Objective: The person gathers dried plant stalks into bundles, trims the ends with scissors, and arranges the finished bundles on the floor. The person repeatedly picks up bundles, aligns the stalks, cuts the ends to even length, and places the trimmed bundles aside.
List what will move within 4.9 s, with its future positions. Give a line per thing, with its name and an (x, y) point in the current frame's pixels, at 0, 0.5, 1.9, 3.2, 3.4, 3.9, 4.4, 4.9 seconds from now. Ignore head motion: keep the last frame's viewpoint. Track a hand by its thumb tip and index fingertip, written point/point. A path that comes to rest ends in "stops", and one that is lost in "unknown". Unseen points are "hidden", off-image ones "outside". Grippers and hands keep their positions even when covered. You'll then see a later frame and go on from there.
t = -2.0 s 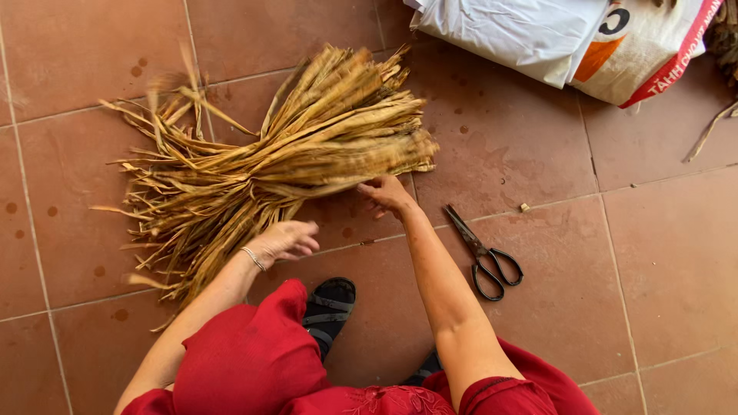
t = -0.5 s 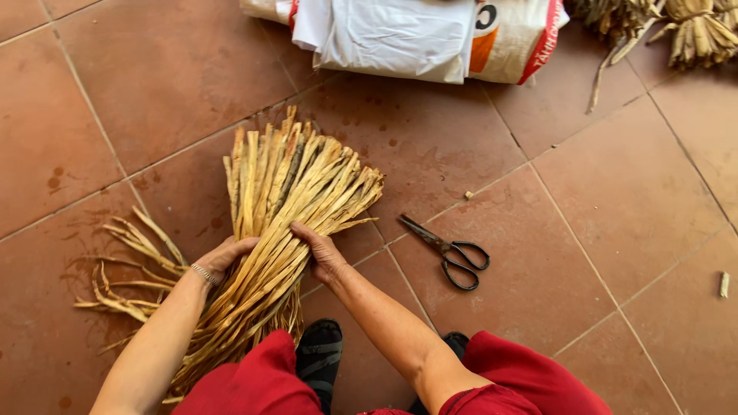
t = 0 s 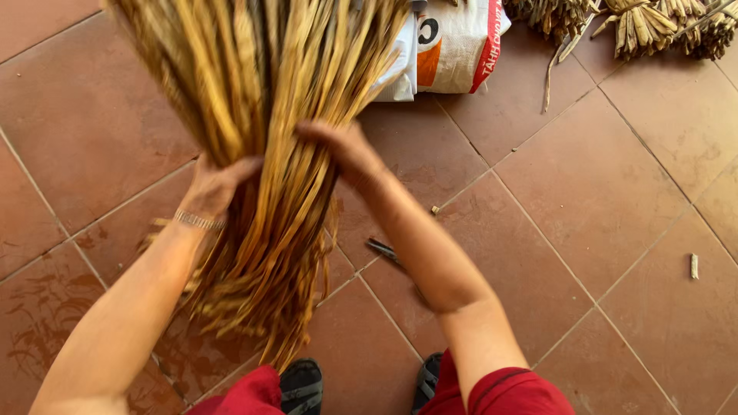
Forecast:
large bunch of golden-brown stalks: (271, 156) (350, 138) (395, 125) (371, 174) (387, 184) (414, 230) stops
black metal scissors: (386, 252) (386, 252) (386, 252) (386, 252) (386, 252) (446, 329) (472, 387) (592, 370)
left hand: (254, 164)/(250, 132) (298, 76)/(284, 56) (347, 199)/(312, 148) (368, 250)/(373, 216) (327, 245)/(352, 233) (308, 245)/(329, 213) (312, 245)/(313, 226) (313, 213)/(305, 195)
right hand: (306, 130)/(302, 128) (445, 81)/(465, 72) (366, 141)/(388, 128) (411, 195)/(422, 192) (418, 291)/(419, 264) (409, 286)/(409, 280) (416, 299)/(418, 273) (483, 260)/(486, 237)

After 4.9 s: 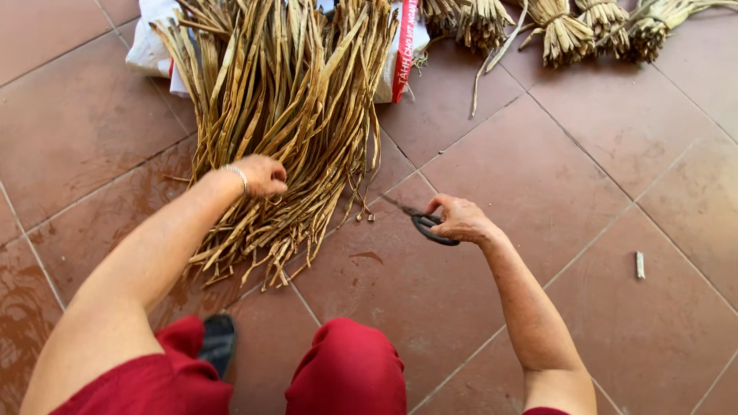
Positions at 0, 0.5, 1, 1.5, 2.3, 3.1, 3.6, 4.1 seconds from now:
large bunch of golden-brown stalks: (283, 121) (283, 121) (283, 121) (331, 30) outside outside outside (340, 5)
black metal scissors: (421, 219) (412, 122) outside outside (370, 58) (394, 46) (417, 61) (426, 63)
left hand: (286, 189)/(282, 178) (264, 88)/(252, 70) (315, 103)/(273, 59) (320, 106)/(302, 84) (313, 93)/(278, 44) (338, 75)/(328, 61) (349, 65)/(340, 45) (347, 90)/(353, 73)
right hand: (427, 230)/(432, 213) (423, 205)/(433, 193) (392, 167)/(408, 148) (398, 176)/(418, 158) (413, 156)/(434, 159) (399, 167)/(419, 158) (439, 163)/(455, 160) (442, 159)/(460, 156)

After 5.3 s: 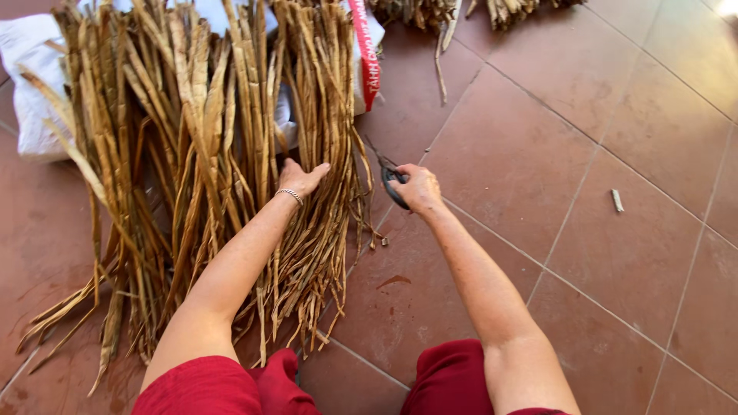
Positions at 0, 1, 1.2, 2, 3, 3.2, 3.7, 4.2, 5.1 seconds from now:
large bunch of golden-brown stalks: (213, 161) (199, 173) (196, 180) (231, 191) (218, 160) (218, 156) (233, 145) (242, 190) (230, 194)
black metal scissors: (387, 173) (378, 174) (375, 165) (324, 208) (292, 207) (307, 200) (328, 201) (316, 229) (338, 237)
left hand: (328, 167)/(290, 163) (251, 140)/(254, 140) (248, 157)/(248, 154) (259, 185)/(239, 162) (145, 153)/(116, 145) (113, 153)/(84, 132) (133, 156)/(106, 143) (176, 232)/(124, 210) (237, 253)/(216, 238)
right hand: (387, 182)/(396, 170) (375, 187)/(386, 169) (368, 182)/(378, 164) (325, 229)/(325, 200) (300, 225)/(299, 197) (313, 217)/(316, 195) (330, 213)/(337, 193) (322, 238)/(321, 221) (347, 248)/(348, 234)

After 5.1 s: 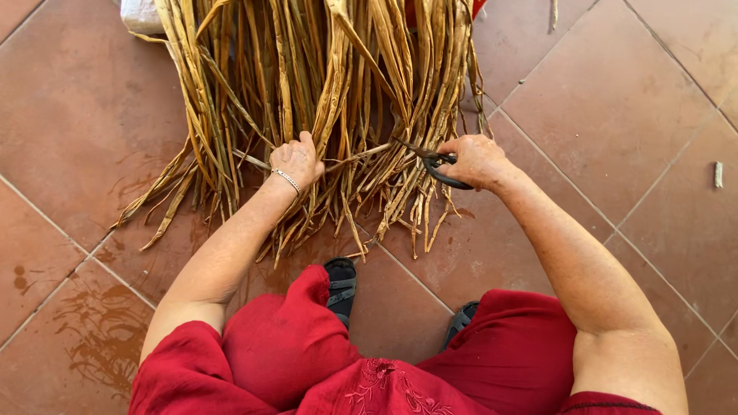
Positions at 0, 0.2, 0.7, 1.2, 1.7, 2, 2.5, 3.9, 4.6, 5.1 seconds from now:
large bunch of golden-brown stalks: (323, 98) (308, 102) (317, 109) (313, 100) (311, 88) (314, 82) (300, 98) (295, 77) (281, 35) (287, 59)
black metal scissors: (431, 159) (440, 156) (411, 158) (412, 156) (400, 157) (419, 146) (410, 190) (407, 198) (467, 235) (519, 210)
left hand: (321, 161)/(302, 143) (341, 167)/(338, 157) (311, 126)/(301, 109) (243, 134)/(230, 115) (323, 151)/(316, 110) (233, 105)/(214, 92) (184, 71)/(175, 94) (197, 71)/(161, 40) (352, 119)/(357, 90) (403, 228)/(399, 223)
right hand: (441, 170)/(440, 158) (446, 165)/(448, 153) (419, 172)/(416, 157) (420, 168)/(423, 151) (410, 169)/(409, 153) (424, 156)/(426, 140) (415, 197)/(412, 183) (414, 212)/(415, 191) (472, 256)/(474, 228) (514, 232)/(530, 204)

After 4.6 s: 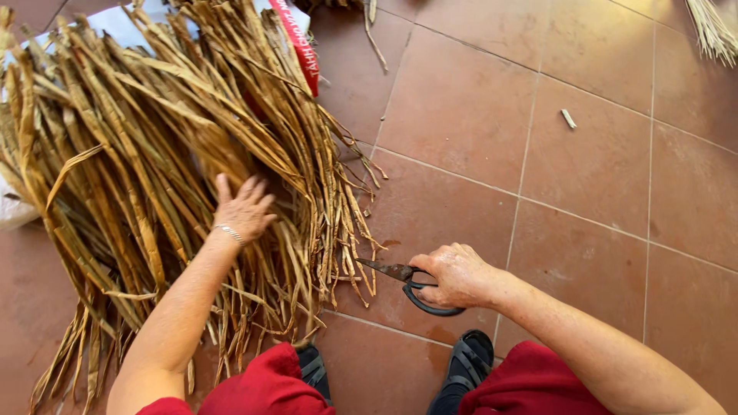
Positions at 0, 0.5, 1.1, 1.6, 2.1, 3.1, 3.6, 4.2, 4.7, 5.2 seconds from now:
large bunch of golden-brown stalks: (179, 184) (249, 71) stops
black metal scissors: (408, 276) (398, 238) (394, 297) (441, 335) (446, 281) (396, 185) (401, 135) (427, 143) (415, 132) (415, 132)
single long dried stalk: (370, 32) (370, 32) (370, 32) (370, 32) (370, 32) (370, 32) (370, 32) outside outside outside
left hand: (277, 218)/(272, 193) (354, 295)/(353, 291) (459, 304)/(460, 303) (555, 364)/(541, 331) (538, 244)/(536, 232) (466, 85)/(464, 100) (430, 75)/(427, 78) (443, 85)/(433, 83) outside outside
right hand: (420, 292)/(412, 267) (439, 257)/(440, 227) (514, 353)/(522, 294) outside/(701, 390) outside outside outside outside outside outside

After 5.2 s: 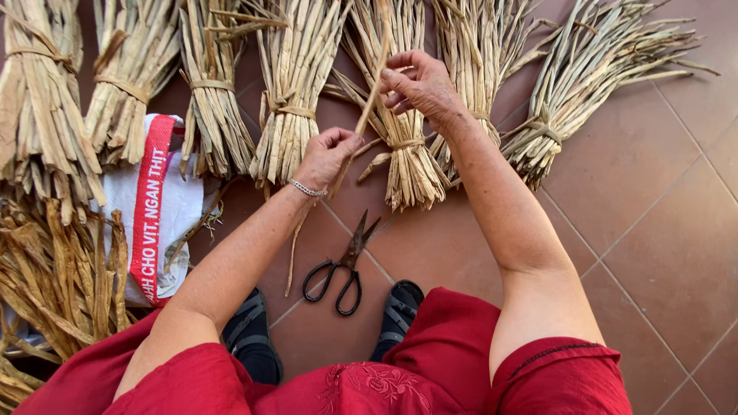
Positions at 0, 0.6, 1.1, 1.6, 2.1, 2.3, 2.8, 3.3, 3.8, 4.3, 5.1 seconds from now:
single long dried stalk: (364, 118) (328, 105) (324, 97) (340, 123) (310, 149) (316, 160) (323, 121) (318, 94) (326, 158) (332, 112) (357, 177)
tied bundle of pale stalks: (401, 115) (389, 106) (389, 126) (357, 174) (356, 179) (361, 181) (368, 143) (356, 110) (382, 111) (391, 94) (406, 78)
left hand: (357, 139)/(358, 143) (348, 135)/(340, 116) (310, 128)/(313, 107) (349, 197)/(345, 165) (349, 216)/(348, 199) (354, 227)/(357, 214) (357, 168)/(354, 155) (354, 149)/(349, 154) (358, 150)/(359, 143) (380, 139)/(345, 117) (405, 128)/(372, 101)
right hand: (387, 74)/(390, 67) (394, 179)/(425, 157) (397, 207)/(401, 178) (374, 256)/(374, 219) (372, 268)/(373, 237) (376, 271)/(376, 239) (373, 226)/(380, 194) (362, 187)/(364, 164) (385, 186)/(384, 166) (390, 181)/(387, 157) (410, 157)/(421, 130)

